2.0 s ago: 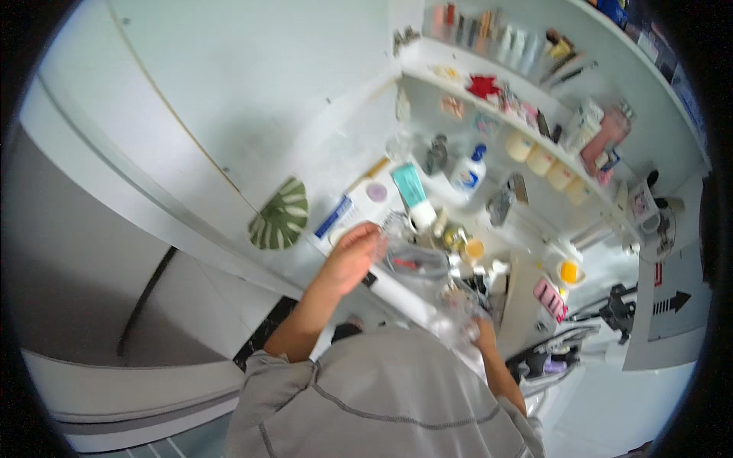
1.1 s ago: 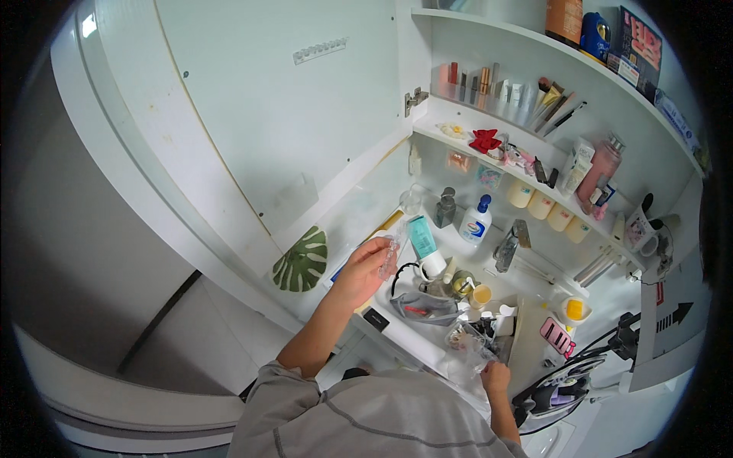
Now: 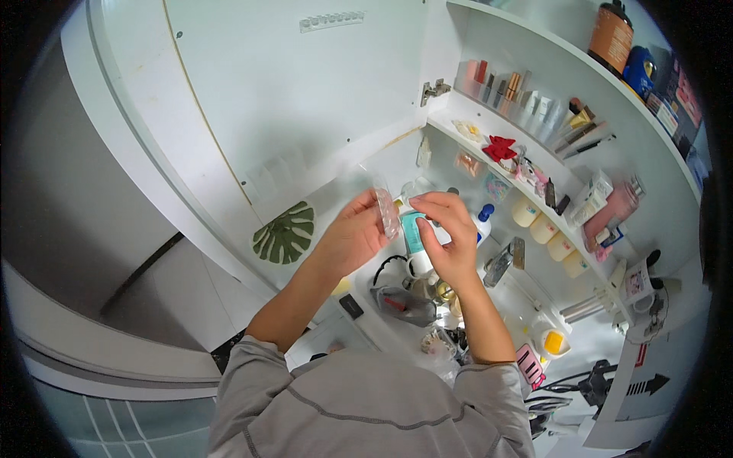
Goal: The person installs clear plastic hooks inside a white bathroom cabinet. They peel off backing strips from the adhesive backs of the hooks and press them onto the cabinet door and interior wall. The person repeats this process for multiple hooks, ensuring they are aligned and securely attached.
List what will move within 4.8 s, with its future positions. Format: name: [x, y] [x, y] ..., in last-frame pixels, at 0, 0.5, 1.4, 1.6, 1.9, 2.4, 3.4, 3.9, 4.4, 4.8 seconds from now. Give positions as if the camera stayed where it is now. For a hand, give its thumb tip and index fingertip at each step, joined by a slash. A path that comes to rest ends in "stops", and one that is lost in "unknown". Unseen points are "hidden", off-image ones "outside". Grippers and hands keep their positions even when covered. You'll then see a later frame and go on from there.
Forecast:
clear plastic hook strip: [387, 212] [400, 201] [397, 212] [382, 222] [395, 221] [390, 193] [385, 137] [402, 33] [391, 23] [385, 22]
left hand: [378, 206]/[386, 201] [396, 191]/[424, 179] [384, 213]/[386, 195] [385, 225]/[390, 210] [382, 221]/[385, 215] [365, 195]/[361, 189] [357, 143]/[353, 138] [375, 124]/[387, 91] [361, 108]/[380, 60] [355, 98]/[380, 48]
right hand: [420, 223]/[414, 204] [430, 187]/[439, 173] [403, 218]/[407, 209] [399, 228]/[399, 218] [407, 226]/[408, 218] [411, 200]/[414, 192] [410, 135]/[409, 126] [433, 38]/[431, 31] [421, 19]/[418, 12] [415, 19]/[415, 12]

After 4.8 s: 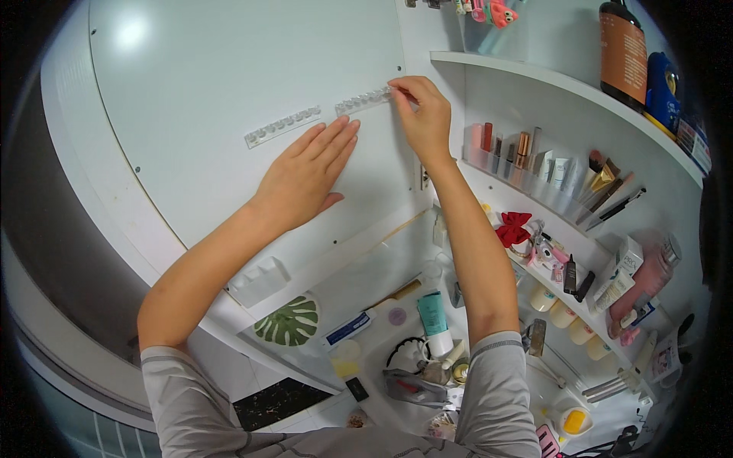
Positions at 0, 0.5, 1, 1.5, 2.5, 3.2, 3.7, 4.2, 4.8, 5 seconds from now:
right hand: [395, 90]/[393, 83] [393, 91]/[392, 84] [392, 88]/[391, 82] [394, 89]/[391, 83] [394, 89]/[394, 85] [394, 89]/[392, 84] [392, 88]/[391, 84] [400, 112]/[398, 89] [384, 131]/[376, 98] [383, 132]/[377, 97]

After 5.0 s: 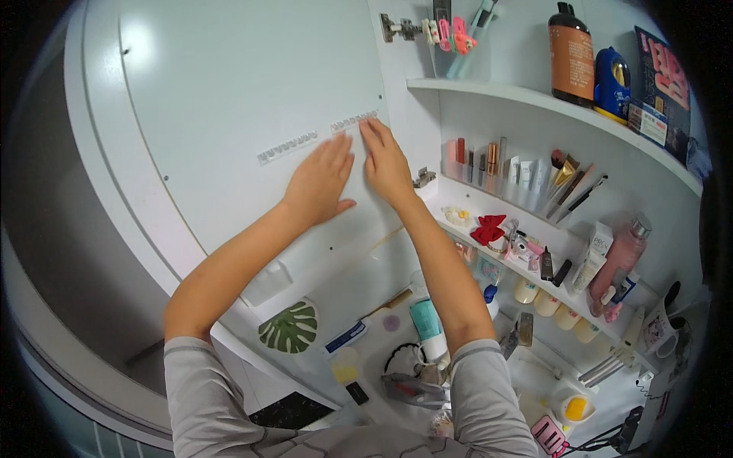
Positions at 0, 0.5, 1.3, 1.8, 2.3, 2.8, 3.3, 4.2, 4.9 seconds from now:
cream scrunchie with yellow charm: [458, 216] [458, 216] [458, 216] [458, 216] [458, 216] [453, 217] [415, 235] [276, 164] [271, 168]
left hand: [352, 202]/[350, 153] [263, 238]/[259, 188] [262, 230]/[271, 184] [348, 335]/[371, 301] [352, 355]/[371, 328] [332, 368]/[346, 344] [322, 315]/[335, 280] [261, 150]/[261, 146] [270, 183]/[266, 177]
right hand: [373, 152]/[368, 122] [356, 162]/[350, 132] [351, 175]/[341, 155] [506, 294]/[503, 284] [515, 302]/[513, 292] [461, 232]/[461, 224] [424, 225]/[418, 211] [286, 143]/[283, 141] [281, 170]/[278, 161]

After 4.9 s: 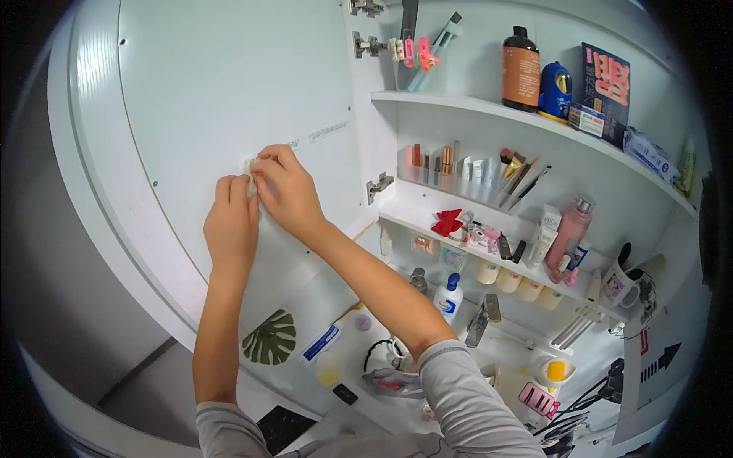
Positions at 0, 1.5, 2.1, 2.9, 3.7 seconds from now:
small pink and white hair clip: hidden [485, 250] [442, 149] [423, 29] [420, 23]
left hand: [250, 192]/[246, 186] [473, 248]/[489, 252] [434, 155]/[436, 151] [406, 85]/[411, 78] [411, 93]/[417, 86]
right hand: [260, 179]/[257, 170] [495, 261]/[491, 253] [446, 145]/[450, 148] [418, 24]/[429, 25] [420, 15]/[431, 14]

